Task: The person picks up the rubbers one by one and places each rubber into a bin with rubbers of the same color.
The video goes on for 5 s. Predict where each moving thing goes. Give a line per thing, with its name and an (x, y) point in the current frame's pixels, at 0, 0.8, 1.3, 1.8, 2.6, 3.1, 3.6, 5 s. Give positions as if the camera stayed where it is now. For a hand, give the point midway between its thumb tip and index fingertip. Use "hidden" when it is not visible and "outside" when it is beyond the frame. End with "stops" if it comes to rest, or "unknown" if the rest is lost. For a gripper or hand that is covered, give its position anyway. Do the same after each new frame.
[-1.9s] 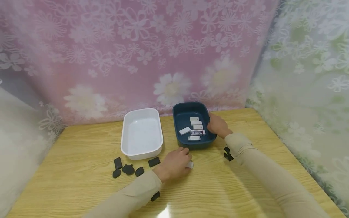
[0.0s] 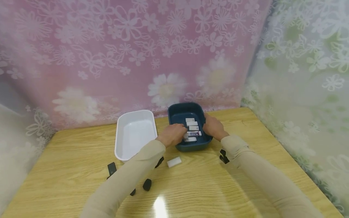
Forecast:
white rubber with rounded ends: (185, 136) (186, 143) (182, 142) stops
white rectangular rubber: (174, 162) (174, 162) (174, 162) (174, 162) (177, 161) (178, 161) (177, 160) (189, 124)
left hand: (188, 134) (190, 141) (183, 133) (178, 160) (177, 159) (178, 159) (179, 159) (193, 124)

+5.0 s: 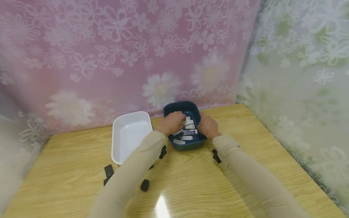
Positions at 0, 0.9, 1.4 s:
white rectangular rubber: (185, 123) (190, 126) (183, 130)
left hand: (189, 123) (190, 131) (163, 117)

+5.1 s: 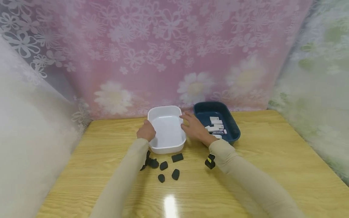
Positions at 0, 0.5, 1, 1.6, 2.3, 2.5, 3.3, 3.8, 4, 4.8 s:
black rectangular rubber: (177, 157) (177, 157) (177, 157) (176, 158) (178, 160) (179, 162) (175, 134) (167, 126) (166, 126) (166, 131)
right hand: (184, 120) (187, 137) (185, 161) (183, 161) (184, 159) (185, 161) (182, 136) (173, 128) (171, 127) (172, 133)

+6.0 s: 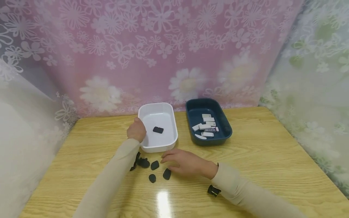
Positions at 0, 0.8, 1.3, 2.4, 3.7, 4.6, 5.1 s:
black rounded oblong rubber: (167, 174) (167, 176) (167, 164) (156, 135) stops
left hand: (143, 125) (143, 124) (143, 124) (143, 124) (143, 124) (143, 121) (131, 136)
right hand: (169, 164) (171, 176) (170, 165) (159, 136) (169, 114) (175, 114) (175, 113)

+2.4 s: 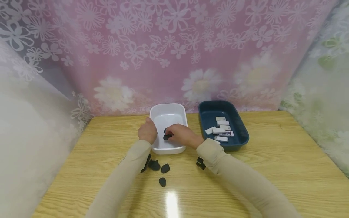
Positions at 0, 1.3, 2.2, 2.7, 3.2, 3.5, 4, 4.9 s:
black rectangular rubber: hidden hidden hidden (143, 157) (144, 157) (144, 157) (143, 156) (159, 131)
left hand: (154, 125) (154, 125) (154, 122) (142, 137) (146, 156) (147, 158) (147, 157) (163, 132)
right hand: (171, 138) (182, 116) (187, 116) stops

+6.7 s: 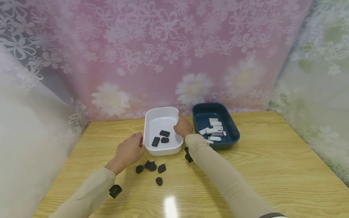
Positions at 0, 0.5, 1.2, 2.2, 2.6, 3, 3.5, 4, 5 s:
small black oval rubber: (140, 169) (140, 169) (139, 168) (140, 145) (157, 138) (164, 141) (165, 146) stops
left hand: (146, 144) (146, 165) (145, 169) (146, 147) (162, 140) (170, 144) (169, 147) (166, 141) (150, 163)

